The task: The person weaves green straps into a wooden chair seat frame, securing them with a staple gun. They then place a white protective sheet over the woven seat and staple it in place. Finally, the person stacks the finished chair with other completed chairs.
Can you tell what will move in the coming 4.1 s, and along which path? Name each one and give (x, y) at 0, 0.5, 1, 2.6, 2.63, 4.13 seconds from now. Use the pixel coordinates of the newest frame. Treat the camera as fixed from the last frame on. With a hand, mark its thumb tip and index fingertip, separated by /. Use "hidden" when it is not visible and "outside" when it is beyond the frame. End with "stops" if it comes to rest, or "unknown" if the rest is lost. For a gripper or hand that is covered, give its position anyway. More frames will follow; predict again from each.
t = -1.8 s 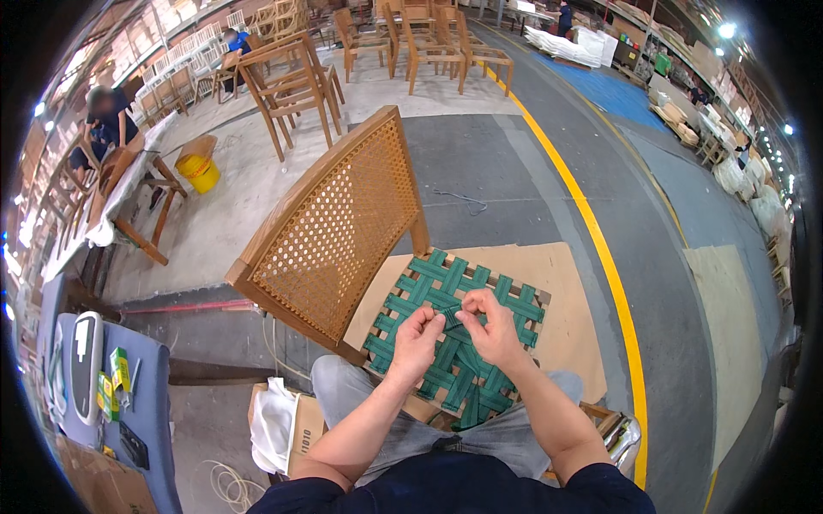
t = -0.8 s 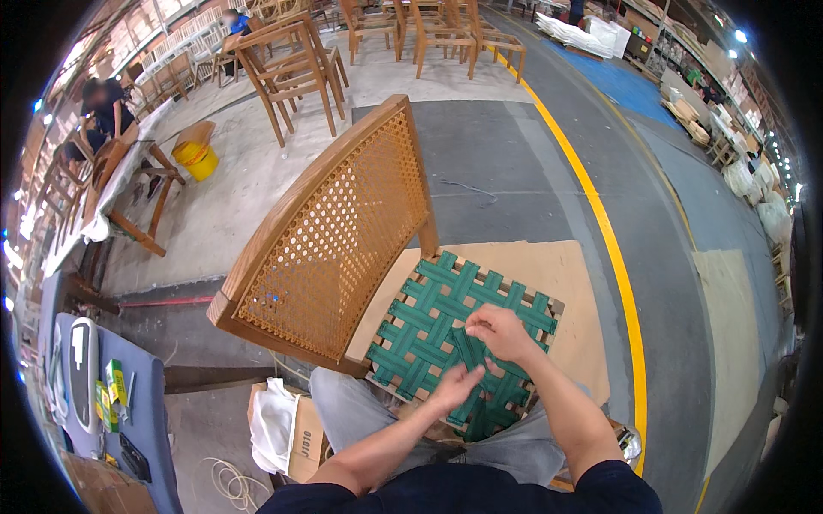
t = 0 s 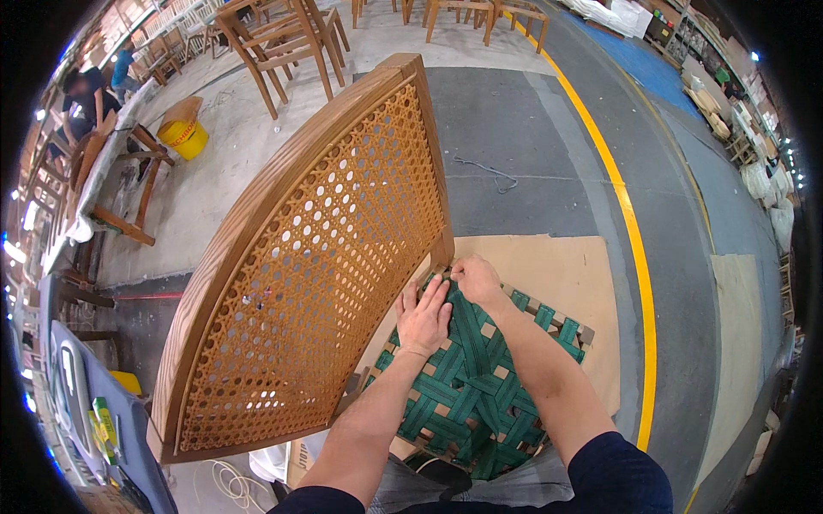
long green webbing strap: (463, 324) (470, 327) (474, 339) (461, 342) (461, 342) (462, 334)
silver pneumatic staple gun: (629, 495) (629, 495) (629, 495) (481, 292) (480, 291) (474, 289)
left hand: (448, 304)/(446, 280) (457, 302)/(455, 280) (450, 301)/(449, 279) (459, 308)/(456, 285) (459, 308)/(456, 285) (453, 305)/(453, 297)
right hand: (453, 275)/(454, 274) (470, 263)/(474, 254) (656, 488)/(650, 491) (461, 273)/(467, 275) (460, 273)/(467, 275) (453, 279)/(461, 279)

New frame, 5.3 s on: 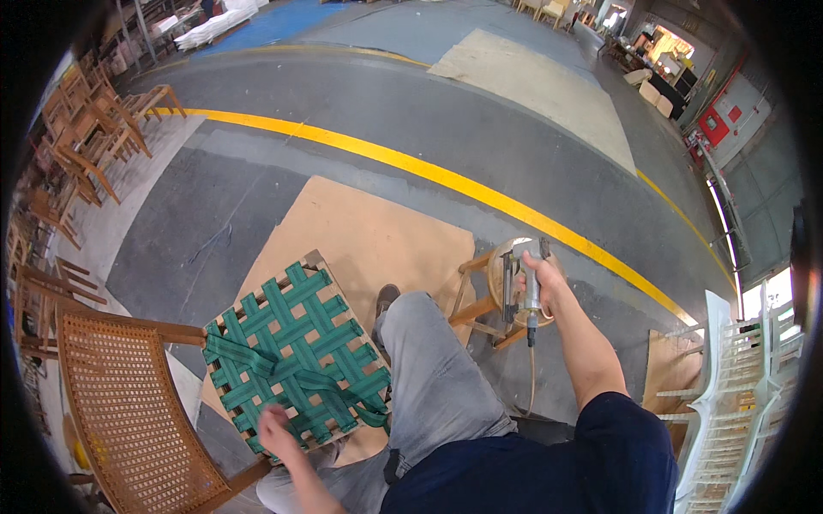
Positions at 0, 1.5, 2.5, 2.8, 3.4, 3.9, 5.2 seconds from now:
wooden chair with cane back and green woven seat: (229, 379) (225, 353) (220, 374) (228, 358) (223, 357) (219, 360) (231, 353)
long green webbing strap: (302, 379) (302, 379) (316, 395) (327, 391) (337, 399) (336, 397) (352, 391)
silver pneumatic staple gun: (525, 276) (545, 281) (528, 307) (528, 307) (528, 307) (528, 307) (535, 294)
left hand: (265, 407)/(274, 402) (295, 399)/(297, 402) (338, 399)/(355, 393) (314, 391)/(330, 396) (307, 401)/(321, 401) (311, 399)/(321, 401) (376, 392)/(374, 413)
right hand: (520, 251)/(522, 257) (548, 263)/(552, 264) (342, 374)/(350, 383) (371, 388)/(381, 399) (387, 403)/(398, 412) (379, 402)/(388, 403) (533, 293)/(540, 280)

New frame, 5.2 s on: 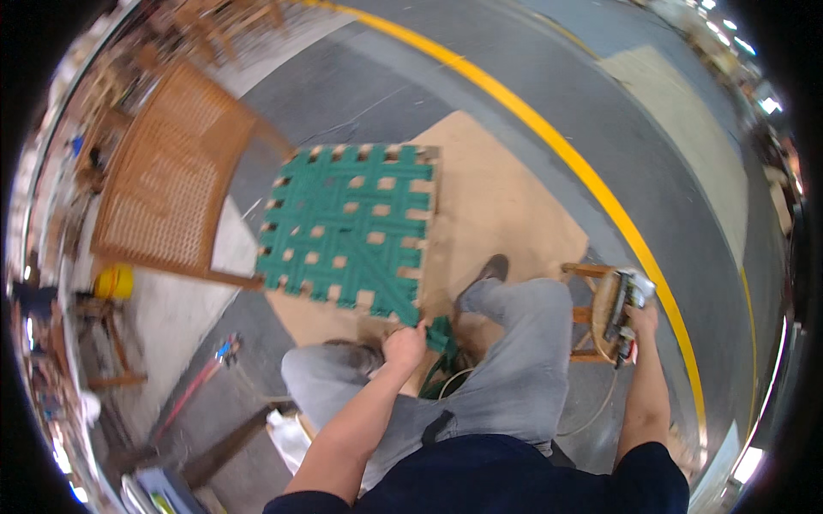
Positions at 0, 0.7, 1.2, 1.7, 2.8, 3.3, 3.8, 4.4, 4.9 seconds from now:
long green webbing strap: (399, 302) (414, 289) (412, 284) (408, 278) (394, 297) (399, 300) (401, 301) (385, 309) (381, 325)
silver pneumatic staple gun: (628, 306) (442, 309) (413, 314) (411, 317) (426, 310) (422, 307) (413, 310) (592, 283) (626, 304)
left hand: (421, 321)/(407, 341) (437, 317)/(430, 336) (437, 320)/(437, 334) (435, 320)/(435, 331) (378, 265)/(390, 268) (382, 265)/(394, 270) (384, 264)/(394, 272) (377, 275)/(386, 279) (371, 300)/(377, 302)
right hand: (623, 306)/(635, 298) (446, 295)/(458, 294) (412, 306)/(422, 303) (408, 311)/(419, 311) (417, 306)/(425, 303) (411, 304)/(420, 300) (403, 310)/(413, 307) (588, 262)/(591, 266) (635, 279)/(625, 285)

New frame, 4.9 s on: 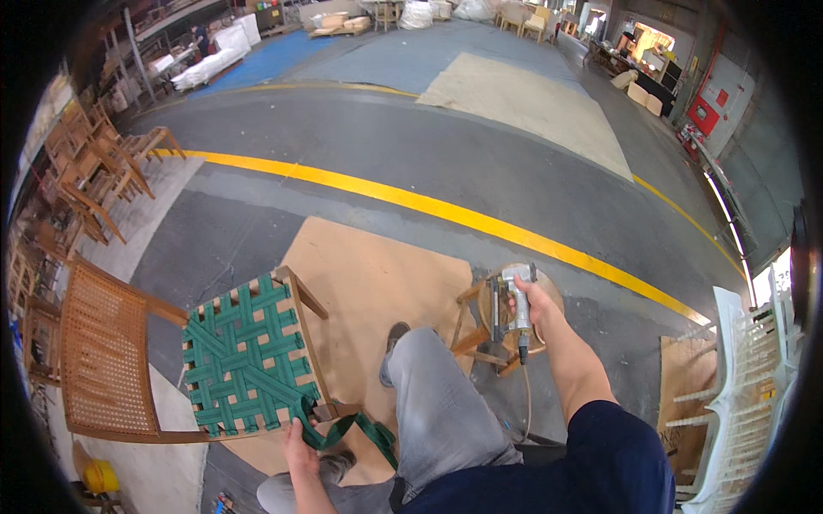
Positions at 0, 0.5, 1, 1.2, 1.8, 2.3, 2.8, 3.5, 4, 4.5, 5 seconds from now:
wooden chair with cane back and green woven seat: (206, 360) (206, 360) (206, 360) (206, 360) (206, 360) (206, 360) (206, 360) (220, 368) (234, 364) (250, 369) (247, 366)
long green webbing strap: (315, 430) (328, 426) (304, 427) (307, 428) (305, 428) (365, 416) (377, 453) (378, 436) (372, 456) (373, 472) (289, 438)
red-handled scissors: hidden (552, 305) (503, 303) (382, 356) (331, 391) (548, 298) (520, 298) hidden hidden (541, 317) (541, 317)
left hand: (293, 415)/(300, 414) (312, 413)/(321, 408) (279, 397)/(291, 398) (280, 397)/(291, 398) (290, 402)/(307, 402) (352, 408)/(357, 411) (345, 422)/(358, 419) (356, 407)/(376, 409) (353, 451)/(357, 443) (354, 453)/(361, 436) (265, 439)/(255, 417)
right hand: (510, 273)/(506, 282) (549, 315)/(557, 295) (499, 315)/(501, 287) (399, 360)/(386, 337) (349, 387)/(332, 382) (531, 301)/(545, 288) (510, 287)/(514, 276) (260, 274)/(281, 270) (299, 292)/(325, 293) (351, 341)/(369, 347) (308, 370)/(309, 358)

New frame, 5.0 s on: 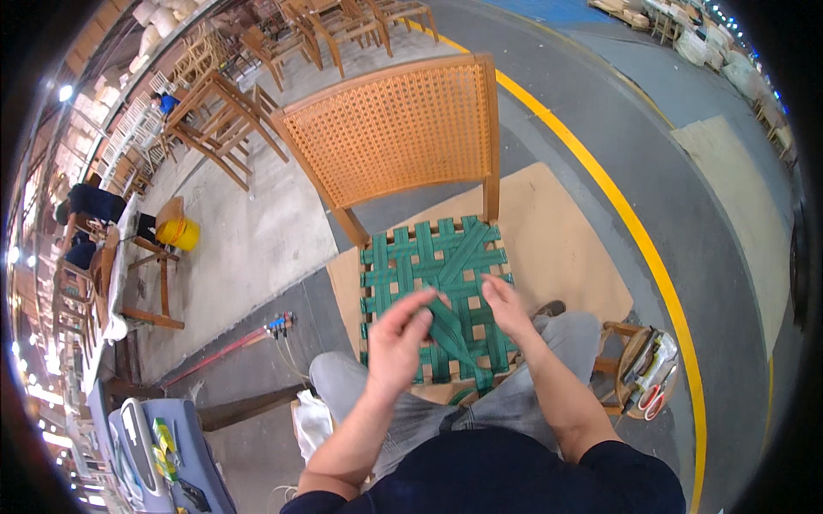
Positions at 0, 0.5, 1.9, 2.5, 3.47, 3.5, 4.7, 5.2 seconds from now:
long green webbing strap: (449, 332) (438, 326) (443, 322) (431, 308) (462, 326) (461, 325) (394, 297) (401, 296)
left hand: (428, 318)/(434, 295) (383, 292)/(382, 273) (437, 302)/(432, 303) (416, 293)/(417, 298) (414, 292)/(416, 295) (409, 286)/(410, 289) (382, 293)/(386, 295) (393, 294)/(384, 286)
right hand: (485, 287)/(488, 278) (480, 358)/(485, 359) (443, 327)/(444, 309) (428, 293)/(427, 300) (426, 358)/(437, 356) (436, 365)/(448, 361) (393, 285)/(393, 279) (397, 284)/(394, 279)

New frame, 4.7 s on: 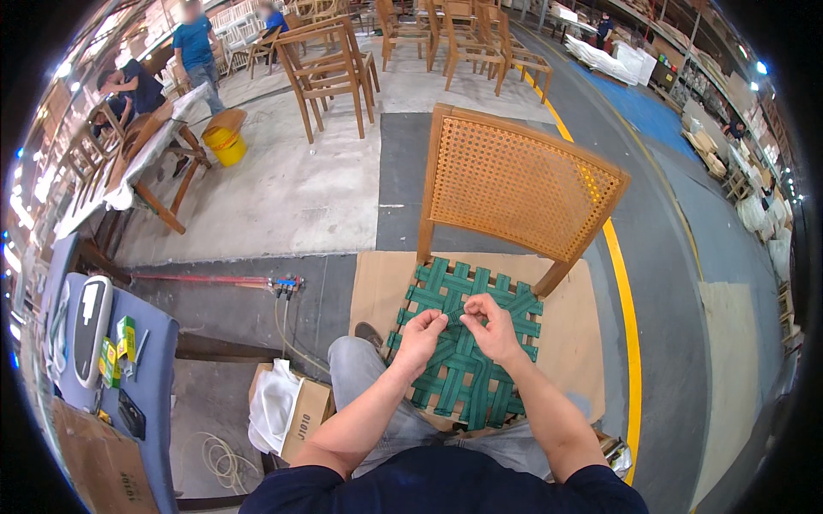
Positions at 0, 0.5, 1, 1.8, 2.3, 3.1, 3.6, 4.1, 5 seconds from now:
long green webbing strap: (457, 325) (462, 327) (456, 309) (454, 304) (440, 313) (451, 308) stops
silver pneumatic staple gun: (617, 457) (617, 457) hidden hidden (631, 440) (631, 392) (452, 254) (446, 260) (438, 262)
left hand: (446, 316)/(447, 319) (454, 322)/(450, 311) (421, 305)/(421, 298) (439, 285)/(436, 272) (435, 285)/(433, 271) (435, 286)/(431, 271) (441, 289)/(435, 273) (442, 290)/(437, 274) (439, 292)/(439, 291)
right hand: (463, 316)/(465, 310) (464, 316)/(465, 310) (440, 284)/(442, 284) (447, 266)/(450, 262) (618, 440)/(621, 444) (626, 398)/(641, 388) (445, 266)/(451, 266) (440, 270)/(450, 272) (435, 278)/(444, 279)

